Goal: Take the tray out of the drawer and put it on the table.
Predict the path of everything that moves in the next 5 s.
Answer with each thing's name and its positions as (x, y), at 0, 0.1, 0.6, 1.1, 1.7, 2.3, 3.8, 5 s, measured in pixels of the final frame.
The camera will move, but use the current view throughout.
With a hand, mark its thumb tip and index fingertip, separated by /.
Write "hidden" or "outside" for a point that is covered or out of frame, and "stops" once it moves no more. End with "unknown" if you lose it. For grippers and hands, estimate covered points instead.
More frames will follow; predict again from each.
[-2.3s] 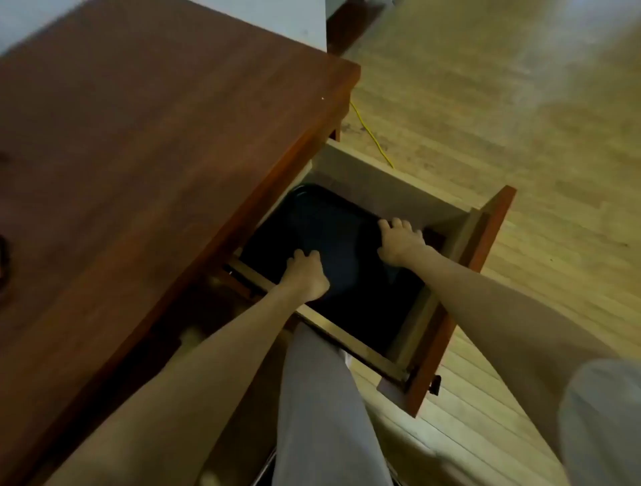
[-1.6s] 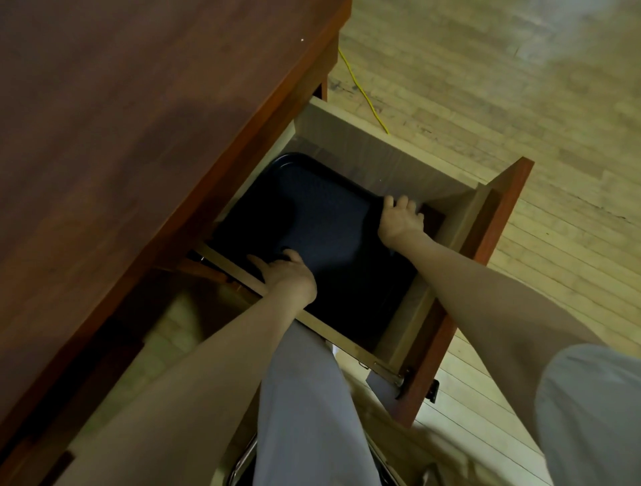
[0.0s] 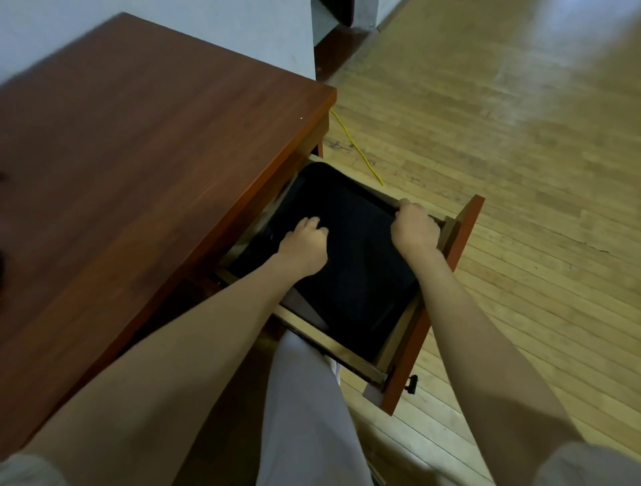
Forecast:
black plastic tray: (340, 251) (347, 249) (339, 246) (342, 235) (365, 281) (278, 280) outside outside
left hand: (317, 245)/(322, 229) (313, 264)/(312, 253) unknown
right hand: (406, 219)/(400, 210) (414, 223)/(407, 213) (409, 224)/(401, 211) (415, 177)/(398, 171) (475, 241)/(467, 244) (389, 264)/(397, 234) (24, 336)/(5, 306) (35, 308)/(27, 275)

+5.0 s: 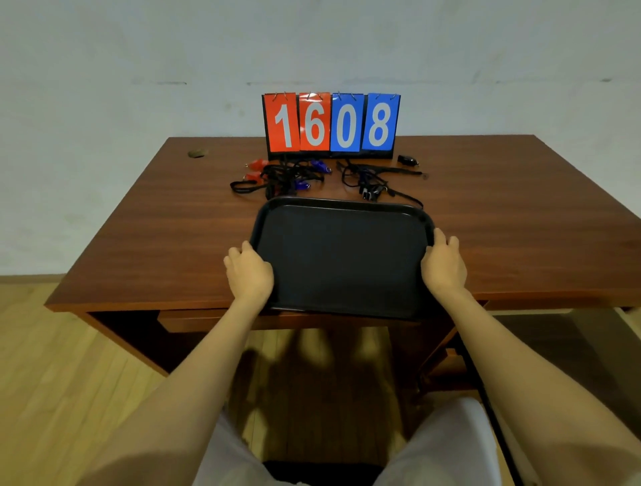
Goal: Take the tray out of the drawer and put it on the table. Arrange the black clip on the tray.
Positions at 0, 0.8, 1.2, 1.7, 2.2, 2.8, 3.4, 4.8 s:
black plastic tray: (343, 258) (337, 241) (336, 239) (342, 242) stops
black whistle-shaped clip: (366, 190) (366, 190) (366, 190) (366, 190) (368, 187) (359, 176) (287, 209) (274, 215)
black whistle-shaped clip: (376, 191) (376, 191) (376, 191) (376, 191) (377, 186) (392, 180) (332, 211) (292, 208)
left hand: (252, 263)/(245, 244) (251, 247)/(247, 237) (280, 243)/(275, 225) (352, 192)/(357, 190) (366, 179)/(365, 174) (360, 178)/(355, 174) (289, 210)/(280, 202) (269, 214)/(275, 203)
right hand: (433, 248)/(438, 231) (420, 224)/(420, 213) (417, 222)/(418, 211) (376, 187)/(380, 180) (370, 183)/(376, 180) (390, 180)/(390, 173) (328, 212)/(328, 204) (288, 206)/(292, 197)

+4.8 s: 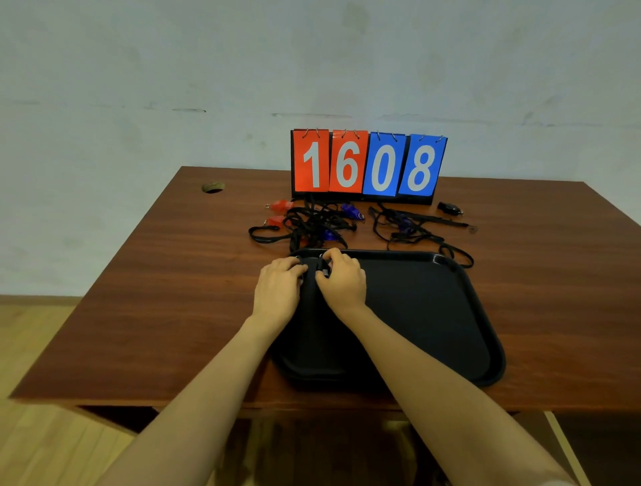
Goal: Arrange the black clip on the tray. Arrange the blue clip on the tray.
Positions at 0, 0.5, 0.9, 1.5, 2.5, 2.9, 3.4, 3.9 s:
black whistle-shaped clip: (450, 208) (450, 208) (450, 208) (450, 208) (423, 216) (409, 221) (364, 285) (347, 282)
blue whistle-shaped clip: (352, 211) (352, 211) (352, 211) (352, 211) (368, 213) (363, 212) (319, 275) (314, 294)
left hand: (296, 277)/(303, 262) (291, 273)/(302, 259) (295, 276)/(303, 260) (380, 240)/(382, 225) (368, 218)/(368, 202) (365, 208)/(363, 196) (321, 277)/(325, 258) (318, 310)/(316, 271)
right hand: (319, 268)/(324, 255) (313, 266)/(319, 253) (315, 270)/(321, 251) (432, 239)/(430, 230) (447, 205)/(442, 189) (402, 221)/(403, 208) (365, 287)/(362, 270) (341, 290)/(352, 264)

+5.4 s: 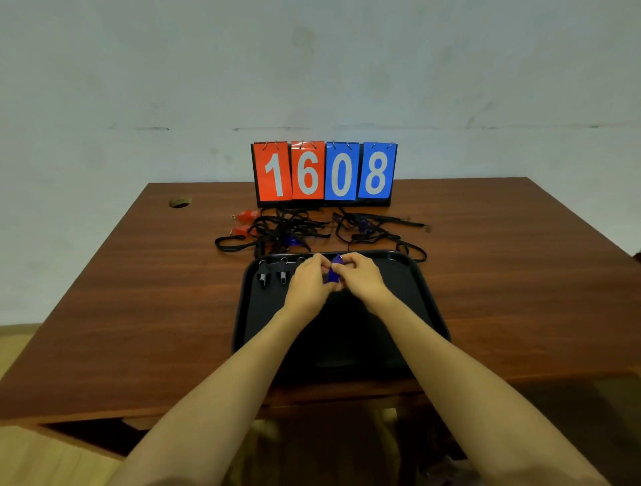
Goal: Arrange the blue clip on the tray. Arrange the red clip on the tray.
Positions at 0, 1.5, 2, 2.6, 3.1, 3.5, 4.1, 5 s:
blue whistle-shaped clip: (335, 270) (326, 269) (316, 268) (329, 271) (340, 273) (337, 269) (334, 269) (331, 270)
blue whistle-shaped clip: (292, 240) (298, 234) (275, 258) (335, 261) (324, 265) stops
left hand: (335, 285)/(329, 270) (302, 234)/(297, 225) (277, 259)/(274, 246) (343, 270)/(336, 254) (325, 276)/(327, 255) (318, 275)/(318, 257) (319, 277)/(318, 256) (249, 227)/(252, 214)
right hand: (333, 264)/(335, 260) (324, 273)/(329, 252) (314, 271)/(317, 255) (334, 252)/(334, 252) (343, 262)/(351, 263) (333, 271)/(336, 258) (329, 275)/(331, 256) (366, 217)/(364, 215)

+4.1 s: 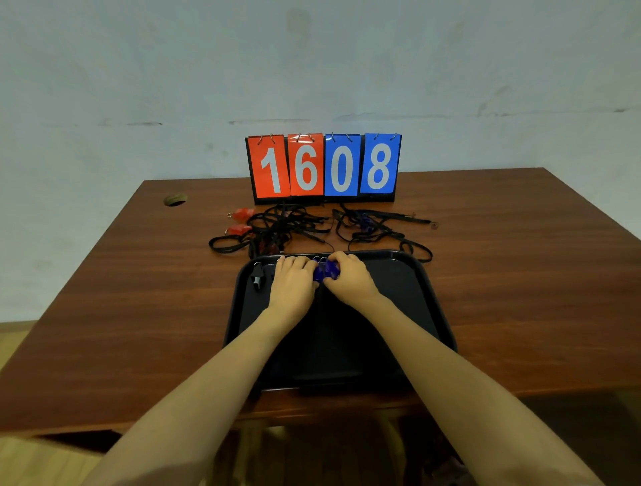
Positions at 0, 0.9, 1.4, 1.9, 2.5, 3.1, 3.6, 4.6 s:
blue whistle-shaped clip: (366, 222) (357, 221) (352, 220) (360, 214) (355, 271) (348, 266) stops
red whistle-shaped clip: (238, 229) hidden hidden (247, 222) (301, 270) (308, 278) (332, 279) (373, 268)
left hand: (317, 278)/(316, 257) (244, 225)/(248, 212) (243, 232)/(241, 225) (239, 224)/(244, 210) (304, 272)/(302, 255) (308, 281)/(309, 266) (328, 282)/(328, 271) (348, 282)/(353, 258)
right hand: (327, 276)/(330, 256) (368, 213)/(366, 211) (347, 225)/(354, 219) (360, 215)/(364, 203) (353, 277)/(350, 262) (346, 270)/(349, 258) (344, 289)/(339, 268) (366, 276)/(375, 262)

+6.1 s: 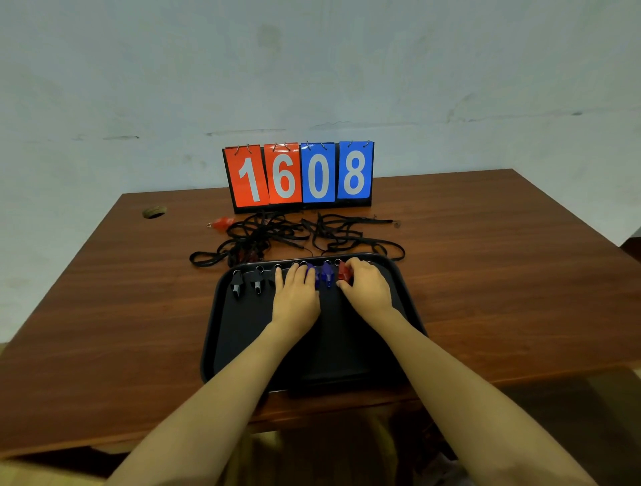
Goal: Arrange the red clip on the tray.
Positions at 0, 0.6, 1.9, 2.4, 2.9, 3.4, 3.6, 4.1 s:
red whistle-shaped clip: (222, 223) (222, 223) (226, 225) (242, 233) (247, 226) (240, 226) (236, 218) (288, 209)
bunch of black lanyards: (257, 235) (257, 235) (251, 229) (259, 232) (261, 231) (267, 236) (264, 235) (270, 233)
left hand: (316, 286)/(310, 261) (310, 288)/(308, 262) (216, 230)/(221, 223) (237, 239)/(240, 235) (239, 225)/(245, 227) (238, 216)/(236, 225) (236, 208)/(236, 214) (252, 218)/(265, 216)
right hand: (339, 279)/(347, 264) (339, 281)/(348, 261) (244, 248)/(246, 245) (255, 240)/(253, 229) (259, 240)/(249, 218) (280, 231)/(272, 223) (268, 223)/(269, 213) (280, 221)/(284, 206)

